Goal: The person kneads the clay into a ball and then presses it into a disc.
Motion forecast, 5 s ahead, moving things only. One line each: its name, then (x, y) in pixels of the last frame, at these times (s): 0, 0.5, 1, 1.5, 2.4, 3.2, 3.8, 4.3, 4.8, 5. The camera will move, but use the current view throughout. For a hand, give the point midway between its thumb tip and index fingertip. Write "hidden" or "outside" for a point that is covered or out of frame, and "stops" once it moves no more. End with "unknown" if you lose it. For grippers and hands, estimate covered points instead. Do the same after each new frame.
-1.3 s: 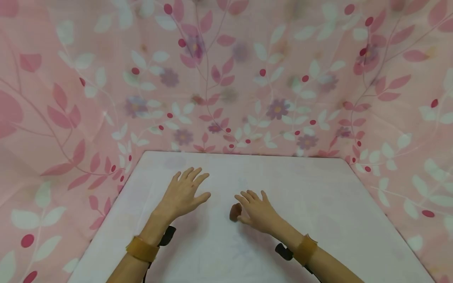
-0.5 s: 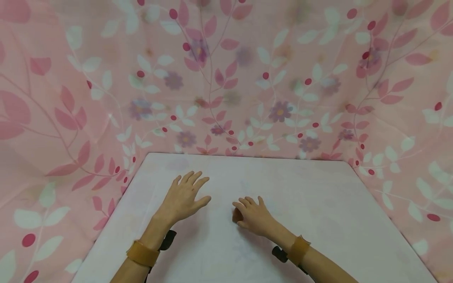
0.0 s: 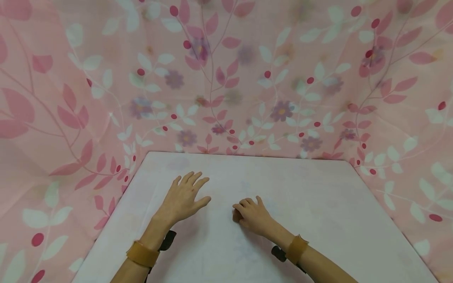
brown clay lump: (237, 215) (238, 215) (240, 216) (247, 206) (259, 195) (258, 193) (252, 195) (243, 197) (235, 206) (234, 207)
right hand: (236, 214) (236, 216) (238, 217) (245, 208) (257, 198) (256, 195) (249, 197) (240, 199) (233, 206) (233, 207)

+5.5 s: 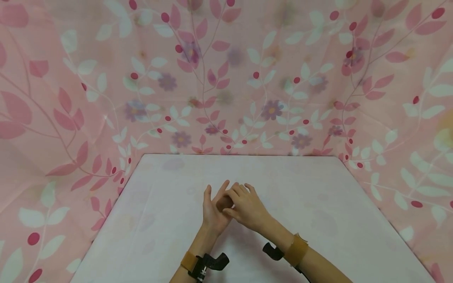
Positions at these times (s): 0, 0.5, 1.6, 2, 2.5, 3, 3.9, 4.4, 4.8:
brown clay lump: (225, 204) (224, 201) (234, 192) (238, 192) (243, 192) (245, 191) (233, 197) stops
left hand: (218, 183) (216, 179) (228, 172) (234, 175) (237, 184) (238, 180) (228, 170) (226, 168) (229, 172)
right hand: (223, 204) (219, 203) (232, 183) (242, 176) (253, 167) (251, 171) (235, 182) (234, 187) (236, 186)

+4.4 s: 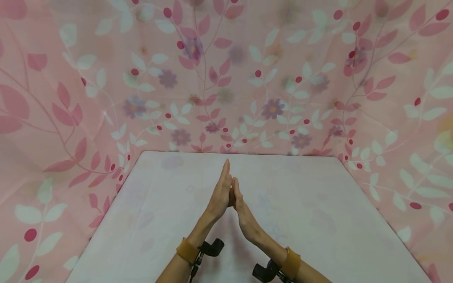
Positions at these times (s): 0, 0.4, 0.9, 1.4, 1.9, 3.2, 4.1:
brown clay lump: (231, 197) (233, 198) (236, 201) (239, 198) (236, 199) (229, 193) (242, 196)
left hand: (228, 167) (230, 171) (232, 179) (233, 181) (231, 174) (223, 165) (236, 178)
right hand: (235, 186) (237, 185) (242, 179) (243, 174) (238, 178) (241, 179) (255, 169)

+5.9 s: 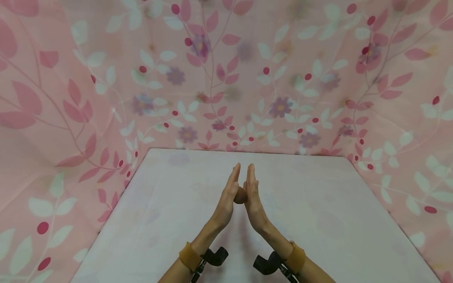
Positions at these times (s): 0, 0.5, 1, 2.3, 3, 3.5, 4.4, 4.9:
brown clay lump: (240, 196) (250, 196) (249, 196) (238, 198) (242, 194) (247, 196) (240, 195) (236, 196)
left hand: (237, 174) (246, 185) (246, 185) (232, 159) (238, 169) (247, 173) (238, 162) (233, 159)
right hand: (252, 173) (259, 167) (258, 167) (244, 186) (249, 172) (252, 167) (242, 179) (242, 182)

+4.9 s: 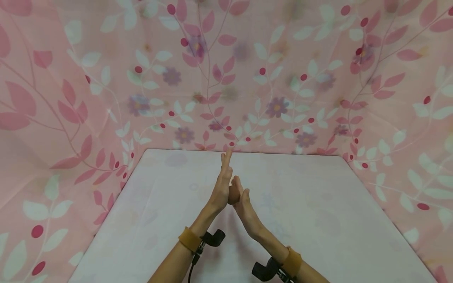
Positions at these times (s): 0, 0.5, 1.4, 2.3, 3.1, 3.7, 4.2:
brown clay lump: (234, 196) (238, 197) (250, 200) (246, 198) (237, 198) (238, 198) (250, 200)
left hand: (230, 159) (234, 170) (243, 183) (240, 175) (230, 164) (233, 170) (245, 182)
right hand: (239, 182) (246, 176) (256, 168) (251, 172) (244, 182) (247, 177) (260, 167)

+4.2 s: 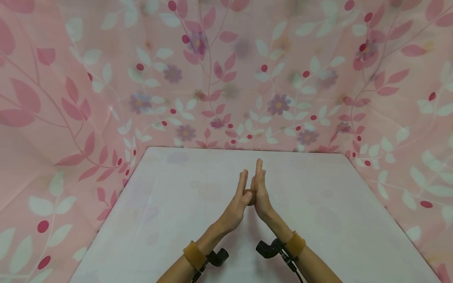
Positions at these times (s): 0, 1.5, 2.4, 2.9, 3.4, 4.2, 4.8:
brown clay lump: (251, 197) (237, 198) (242, 198) (249, 199) (246, 202) (237, 199) (240, 199)
left hand: (246, 180) (233, 163) (238, 174) (246, 180) (245, 175) (233, 162) (235, 171)
right hand: (261, 164) (244, 179) (250, 170) (257, 166) (251, 172) (245, 180) (249, 176)

